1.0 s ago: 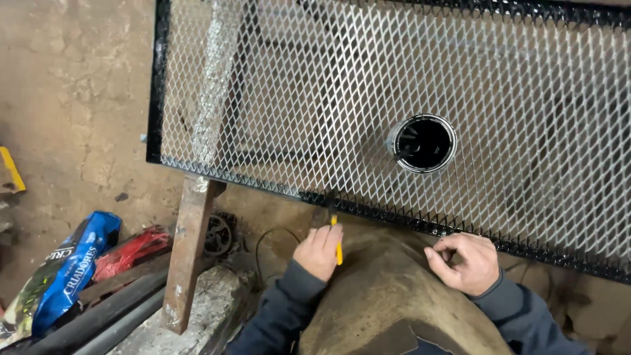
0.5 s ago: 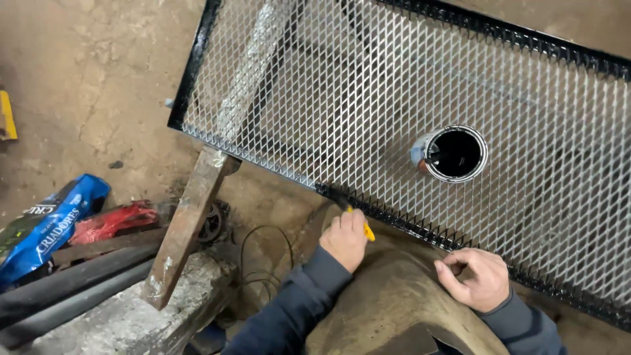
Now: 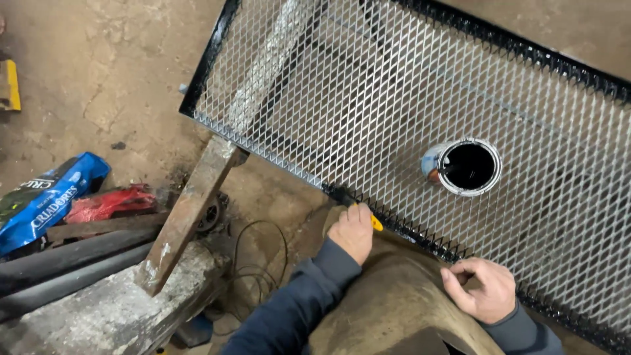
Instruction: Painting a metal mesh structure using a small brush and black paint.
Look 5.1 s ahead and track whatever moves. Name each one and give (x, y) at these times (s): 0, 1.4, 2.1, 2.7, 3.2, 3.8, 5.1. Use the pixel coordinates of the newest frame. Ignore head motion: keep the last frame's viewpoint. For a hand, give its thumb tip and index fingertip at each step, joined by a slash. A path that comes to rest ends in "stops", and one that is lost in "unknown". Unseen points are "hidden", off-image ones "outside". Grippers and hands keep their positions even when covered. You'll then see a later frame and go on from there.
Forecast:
small paintbrush with yellow handle: (358, 209) (332, 193) (434, 162) (438, 140) (432, 139) (391, 139) (312, 185)
left hand: (364, 220)/(362, 210) (333, 194)/(336, 192) (420, 169)/(425, 153) (436, 145)/(440, 132) (432, 144)/(434, 131) (373, 128)/(381, 130) (311, 188)/(314, 182)
right hand: (444, 268)/(458, 268) (441, 264)/(455, 265) (447, 266)/(460, 270) (466, 275)/(476, 280) (465, 276)/(476, 282) (455, 278)/(466, 283) (388, 258)/(400, 262)

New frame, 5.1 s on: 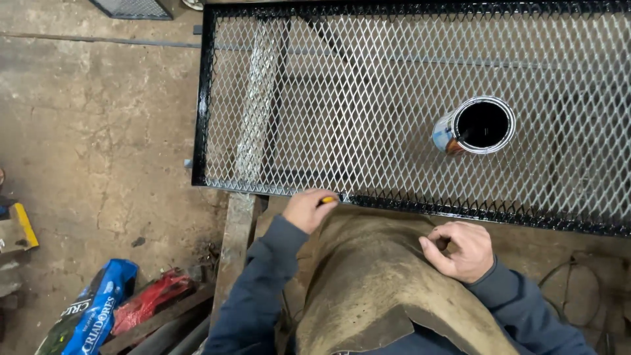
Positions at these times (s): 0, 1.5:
small paintbrush with yellow handle: (329, 199) (428, 126)
left hand: (330, 202)/(330, 196) (419, 131)/(414, 121)
right hand: (422, 239)/(435, 239) (456, 228)/(469, 229)

